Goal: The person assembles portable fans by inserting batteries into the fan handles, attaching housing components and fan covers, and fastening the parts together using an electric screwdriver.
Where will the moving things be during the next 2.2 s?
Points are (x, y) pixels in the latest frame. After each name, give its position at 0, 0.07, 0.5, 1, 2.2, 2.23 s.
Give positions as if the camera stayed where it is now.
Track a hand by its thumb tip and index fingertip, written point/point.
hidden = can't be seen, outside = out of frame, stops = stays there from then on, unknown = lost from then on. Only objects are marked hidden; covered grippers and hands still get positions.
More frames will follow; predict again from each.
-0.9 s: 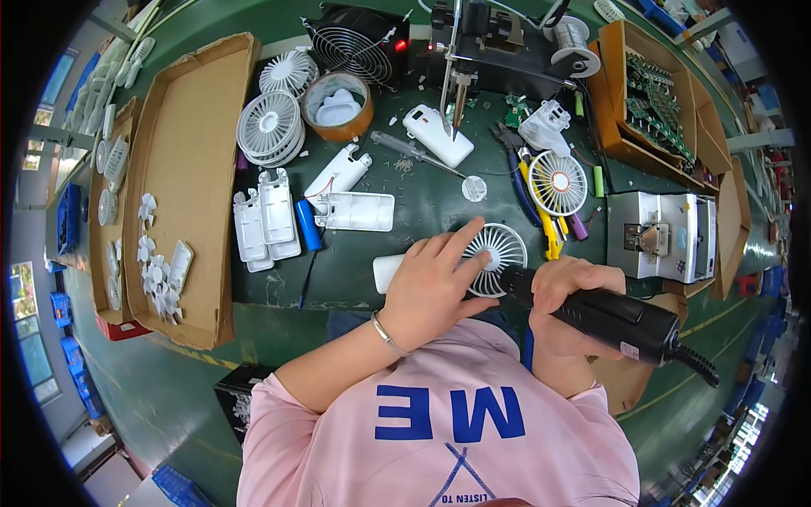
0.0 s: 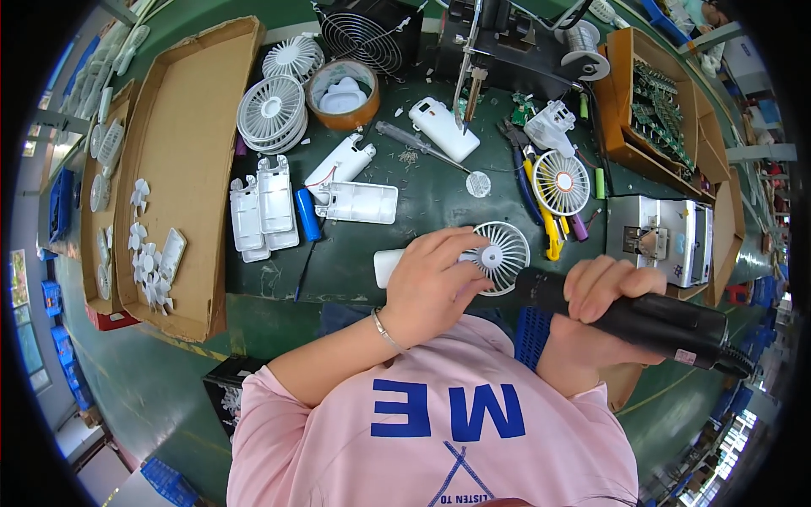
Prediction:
black electric screwdriver: (629, 316) (631, 297) (598, 247) (602, 242) (615, 349) (603, 350)
left hand: (484, 290)/(480, 275) (481, 284)/(474, 279) (481, 281)/(472, 274) (472, 274)/(465, 271) (473, 255)/(476, 238) (466, 253)/(469, 235)
right hand: (673, 371)/(631, 278) (672, 365)/(636, 259) (656, 309)/(577, 213) (660, 293)/(580, 209) (580, 340)/(621, 331) (567, 346)/(601, 333)

